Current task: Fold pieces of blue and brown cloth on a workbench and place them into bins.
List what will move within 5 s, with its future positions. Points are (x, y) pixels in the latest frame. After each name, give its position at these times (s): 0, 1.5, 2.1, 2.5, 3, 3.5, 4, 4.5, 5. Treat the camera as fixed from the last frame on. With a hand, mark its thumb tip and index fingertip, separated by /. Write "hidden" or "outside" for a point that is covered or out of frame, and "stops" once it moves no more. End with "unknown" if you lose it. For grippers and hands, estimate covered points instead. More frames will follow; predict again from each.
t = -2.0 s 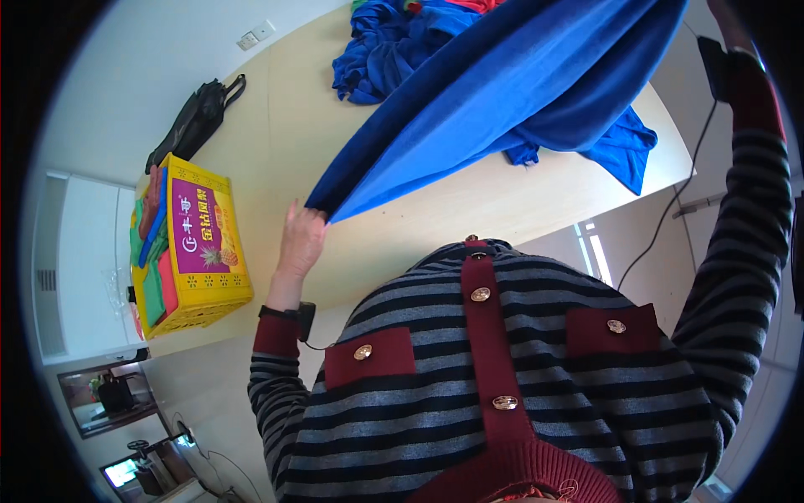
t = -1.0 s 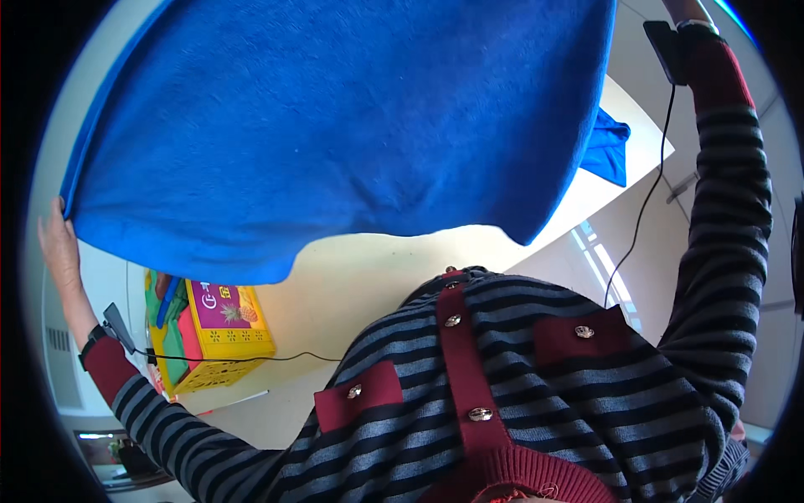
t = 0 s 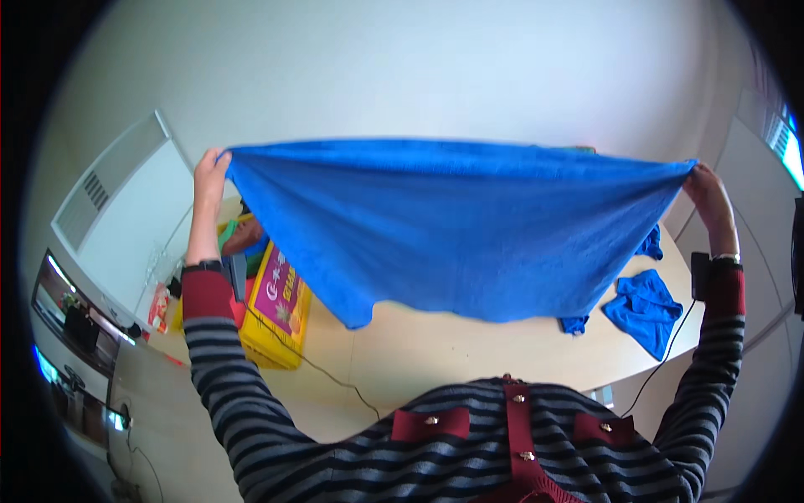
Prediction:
large blue towel: (452, 226) (509, 226) (495, 307) (485, 324) (486, 304) (475, 325) (480, 329) (485, 331) (476, 348)
left hand: (228, 152)/(228, 153) (257, 136)/(257, 134) (300, 330)/(303, 328) (312, 357)/(315, 355) (299, 334)/(300, 331) (364, 375)/(366, 365) (471, 419)/(473, 405) (477, 402)/(473, 395) (472, 409)/(466, 406)
right hand: (697, 164)/(690, 160) (687, 166)/(683, 160) (632, 355)/(630, 351) (618, 387)/(616, 383) (641, 328)/(639, 320) (632, 321)/(627, 315) (627, 334)/(623, 327) (605, 316)/(599, 312) (573, 300)/(564, 296)

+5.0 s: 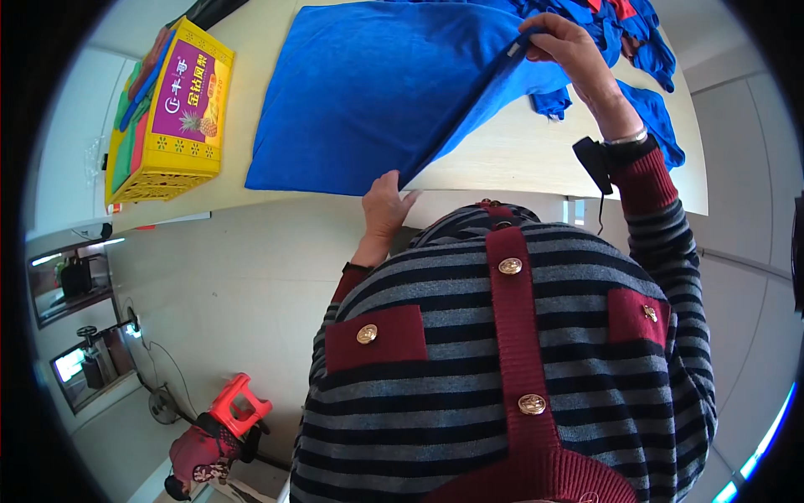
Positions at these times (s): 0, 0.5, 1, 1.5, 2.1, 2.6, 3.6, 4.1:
large blue towel: (396, 91) (380, 85) (352, 89) (357, 77) (347, 80) (369, 26) (384, 78) (371, 67)
left hand: (406, 179)/(399, 176) (390, 177)/(391, 179) (249, 178)/(246, 183) (262, 166)/(264, 169) (260, 173)/(261, 176) (308, 78)/(310, 71) (322, 70)/(323, 69) (390, 182)/(384, 182)
right hand: (532, 32)/(520, 27) (497, 8)/(485, 3) (492, 47)/(475, 39) (471, 68)/(451, 61) (429, 59)/(408, 54) (325, 71)/(309, 65) (335, 63)/(328, 55) outside

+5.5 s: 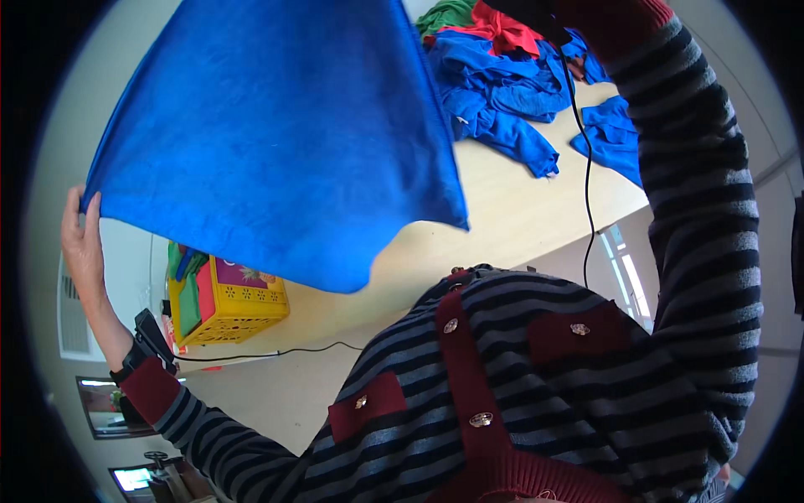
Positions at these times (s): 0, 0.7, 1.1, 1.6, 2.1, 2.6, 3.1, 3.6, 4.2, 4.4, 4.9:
large blue towel: (283, 126) (262, 135) (285, 161) (325, 132) (422, 122) (395, 251) (376, 262) (387, 238) stops
left hand: (92, 196)/(87, 193) (92, 203)/(91, 200) (103, 219)/(99, 218) (142, 198)/(124, 154) (265, 236)/(246, 204) (335, 324)/(324, 317) (315, 342)/(308, 336) (309, 342)/(302, 333) (394, 299)/(391, 286) (416, 296)/(413, 284) (420, 291)/(415, 281)

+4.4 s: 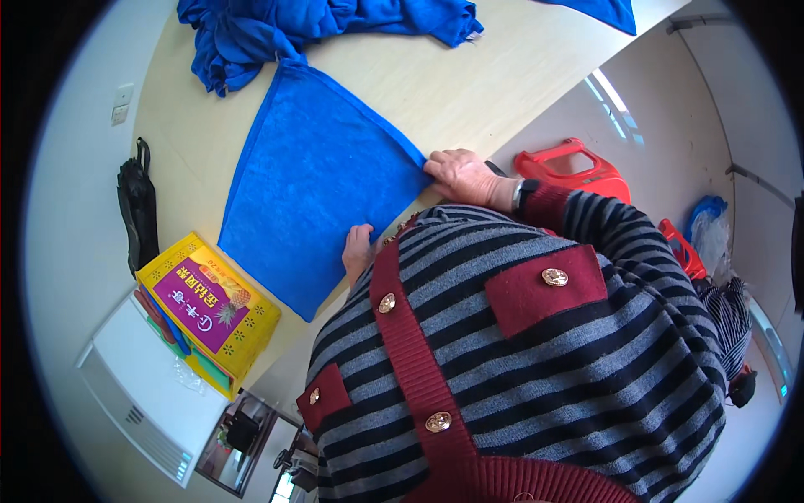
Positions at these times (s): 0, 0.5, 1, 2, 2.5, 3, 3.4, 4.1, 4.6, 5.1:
large blue towel: (317, 182) (317, 182) (317, 182) (327, 181) (329, 181) (331, 184) (329, 194) (325, 189) (326, 187) (323, 182)
left hand: (377, 238)/(367, 229) (379, 230)/(368, 225) (378, 232)/(371, 228) (257, 169)/(249, 169) (254, 170)/(246, 173) (245, 190)/(238, 192) (235, 231)/(229, 230) (232, 235)/(225, 230) (230, 238)/(225, 236) (226, 243)/(220, 241)
right hand: (438, 185)/(433, 172) (443, 175)/(437, 168) (428, 175)/(419, 163) (273, 107)/(262, 109) (299, 76)/(299, 74) (304, 69)/(301, 64) (305, 64)/(301, 61) (297, 66)/(293, 68) (290, 58)/(289, 59) (280, 63)/(276, 54)

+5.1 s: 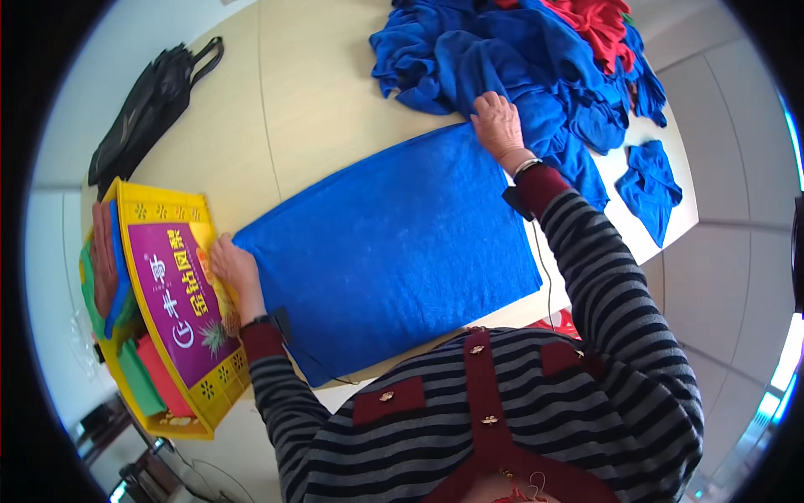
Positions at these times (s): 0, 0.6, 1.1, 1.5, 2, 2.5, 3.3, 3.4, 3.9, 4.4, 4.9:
left hand: (241, 244)/(234, 237) (324, 256)/(305, 236) (328, 261)/(311, 238) (329, 256)/(312, 234) (330, 261)/(312, 239) (401, 338)/(388, 318) (334, 341)/(313, 328) (322, 348)/(301, 337) (327, 353)/(312, 343) (327, 353)/(315, 341) (328, 347)/(312, 330)
right hand: (467, 126)/(472, 115) (451, 175)/(457, 146) (466, 199)/(472, 169) (459, 204)/(465, 174) (516, 280)/(526, 255) (481, 301)/(485, 272) (491, 293)/(489, 275) (496, 286)/(494, 272) (497, 252)/(498, 250) (572, 288)/(571, 285) (537, 313)/(546, 309)

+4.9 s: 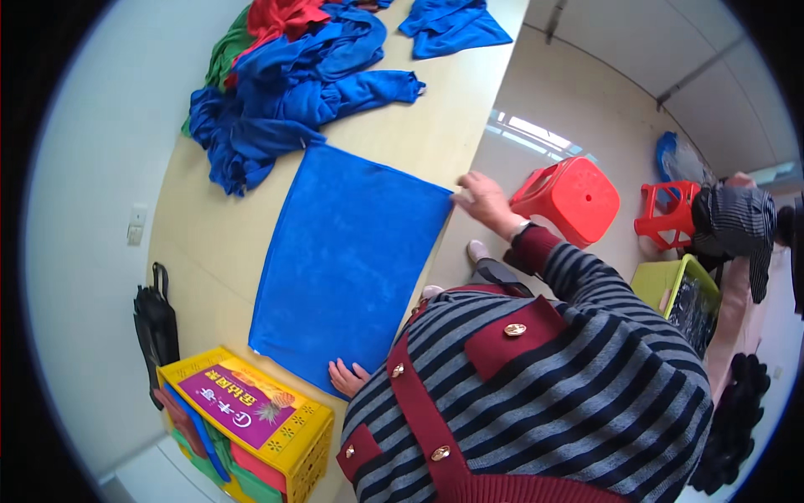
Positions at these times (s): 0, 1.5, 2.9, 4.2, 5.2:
large blue towel: (345, 262) (345, 262) (345, 262) (337, 271) (326, 270)
left hand: (354, 360)/(336, 357) (344, 362)/(325, 363) (334, 368)/(312, 370) (377, 379)/(375, 376) (279, 374)/(284, 370)
right hand: (461, 193)/(468, 183) (454, 167)/(454, 162) (409, 208)/(394, 189) (355, 193)/(336, 181) (353, 351)/(334, 354)

